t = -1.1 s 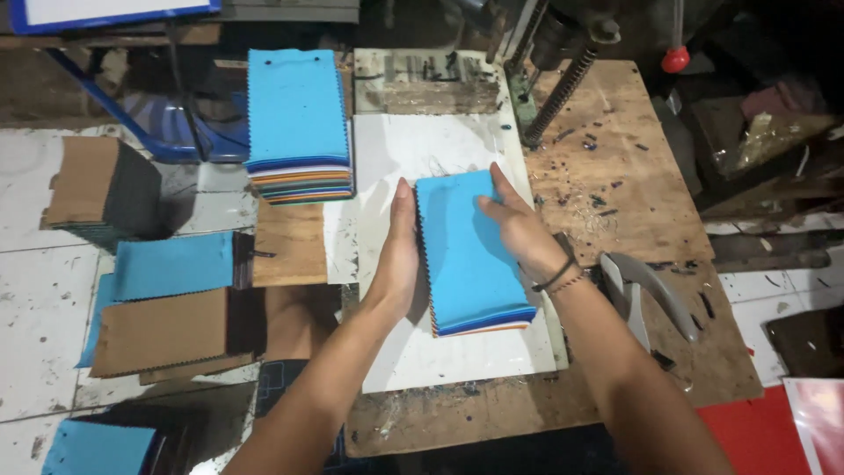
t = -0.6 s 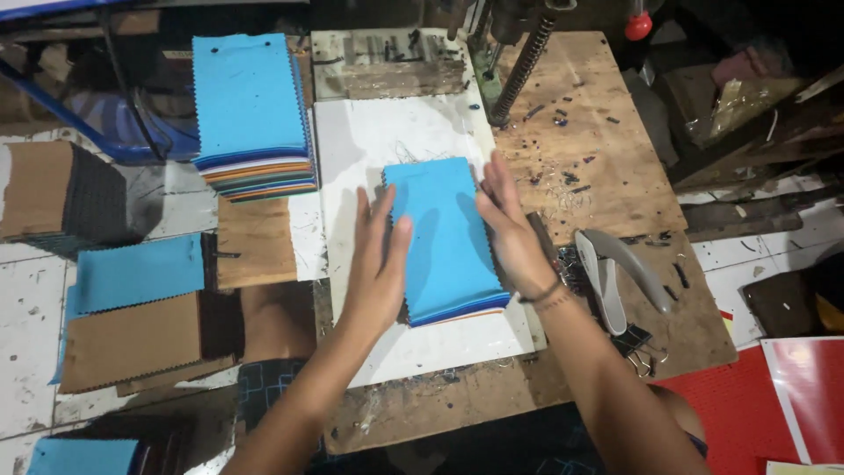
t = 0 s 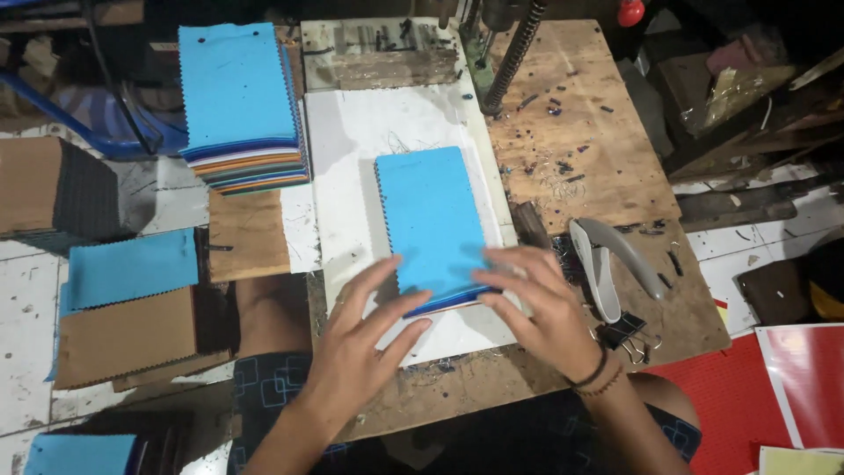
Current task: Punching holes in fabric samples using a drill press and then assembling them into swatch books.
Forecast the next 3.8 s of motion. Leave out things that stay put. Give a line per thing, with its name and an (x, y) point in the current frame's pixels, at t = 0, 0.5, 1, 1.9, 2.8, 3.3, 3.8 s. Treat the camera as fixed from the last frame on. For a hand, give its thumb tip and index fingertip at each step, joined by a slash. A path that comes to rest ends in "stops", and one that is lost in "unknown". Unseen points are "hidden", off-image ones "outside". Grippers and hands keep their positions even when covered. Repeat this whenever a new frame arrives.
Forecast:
left hand: (423, 324)/(427, 294) (418, 325)/(424, 305) (408, 331)/(407, 328) (411, 323)/(408, 307) (397, 309)/(408, 313) (426, 302)/(423, 337) (424, 310)/(414, 314)
right hand: (484, 299)/(477, 270) (482, 315)/(470, 296) (462, 311)/(458, 291) (452, 230)/(455, 211) (440, 292)/(443, 267) (518, 291)/(528, 263) (636, 357)/(653, 368)

